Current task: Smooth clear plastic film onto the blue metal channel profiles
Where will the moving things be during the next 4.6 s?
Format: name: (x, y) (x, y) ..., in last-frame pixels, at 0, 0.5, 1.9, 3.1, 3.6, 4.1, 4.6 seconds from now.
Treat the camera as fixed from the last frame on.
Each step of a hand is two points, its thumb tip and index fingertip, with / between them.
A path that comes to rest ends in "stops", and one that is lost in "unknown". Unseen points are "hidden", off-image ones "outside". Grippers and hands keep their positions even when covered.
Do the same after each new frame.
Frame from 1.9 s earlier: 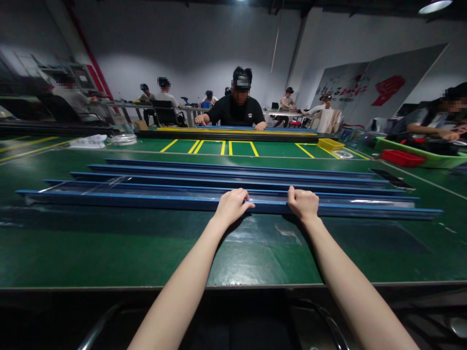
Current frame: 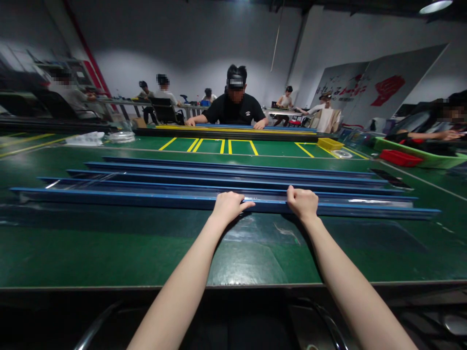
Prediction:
long blue metal channel with clear film: (236, 201) (236, 201) (240, 201) (265, 202) stops
right hand: (290, 188)/(291, 198) (290, 188)/(291, 197) (262, 192)/(266, 200) (291, 191)/(293, 201) (293, 190)/(296, 201) (276, 190)/(278, 200) (276, 189)/(278, 200)

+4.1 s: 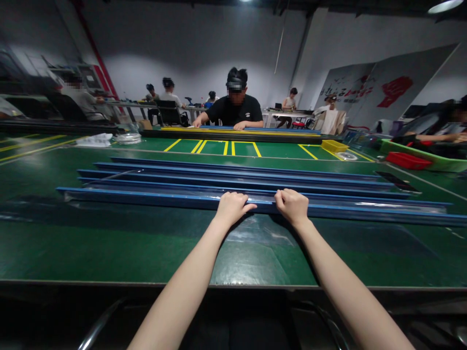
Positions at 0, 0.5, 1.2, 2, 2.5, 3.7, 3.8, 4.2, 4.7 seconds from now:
long blue metal channel with clear film: (271, 203) (271, 204) (271, 204) (271, 204) (271, 204) (271, 203) (271, 203) (272, 204) (290, 206)
right hand: (279, 192)/(281, 202) (279, 191)/(281, 202) (278, 191)/(280, 200) (277, 191)/(279, 200) (278, 191)/(279, 200) (277, 192)/(279, 201) (276, 192)/(278, 201) (269, 190)/(272, 200) (296, 191)/(298, 200)

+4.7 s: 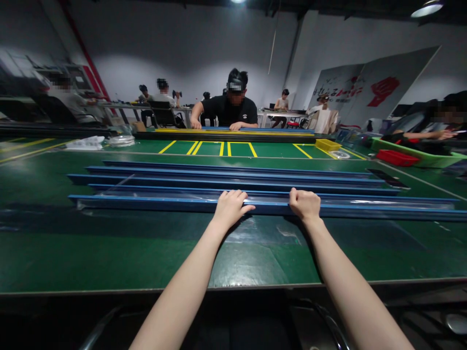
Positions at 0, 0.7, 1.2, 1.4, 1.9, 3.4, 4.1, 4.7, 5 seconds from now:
right hand: (293, 190)/(294, 199) (279, 191)/(283, 202) (271, 190)/(274, 201) stops

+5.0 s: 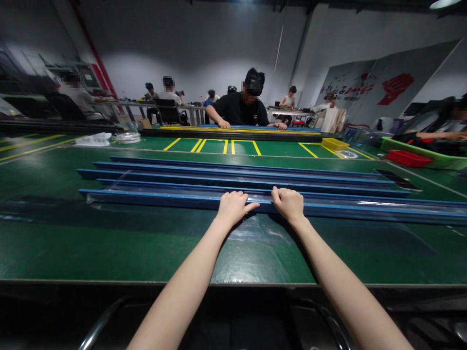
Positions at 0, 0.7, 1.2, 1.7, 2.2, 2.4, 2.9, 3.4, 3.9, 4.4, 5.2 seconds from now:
long blue metal channel with clear film: (292, 204) (292, 204) (292, 204) (292, 204) (291, 204) (292, 204) (292, 204) (292, 204) (292, 204) (292, 204) (317, 206)
right hand: (274, 189)/(276, 200) (274, 189)/(276, 200) (274, 189)/(276, 200) (274, 189)/(276, 200) (274, 189)/(276, 200) (274, 188)/(276, 199) (274, 189)/(276, 200) (274, 189)/(276, 200) (274, 189)/(276, 200) (274, 188)/(277, 200) (303, 189)/(303, 199)

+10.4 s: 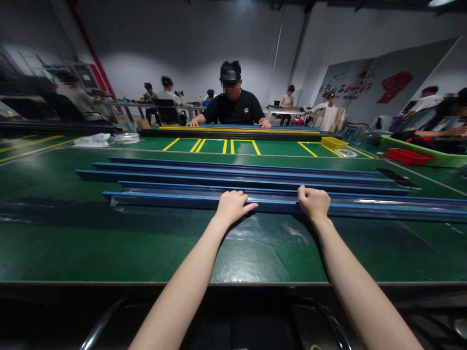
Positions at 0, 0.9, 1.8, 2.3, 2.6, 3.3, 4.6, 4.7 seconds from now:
long blue metal channel with clear film: (317, 203) (317, 203) (317, 203) (317, 203) (317, 203) (317, 203) (337, 206) (345, 207)
right hand: (302, 188)/(300, 198) (301, 187)/(300, 197) (301, 187)/(301, 197) (301, 187)/(300, 197) (295, 187)/(297, 197) (270, 189)/(273, 199) (283, 191)/(285, 199) (290, 191)/(292, 199)

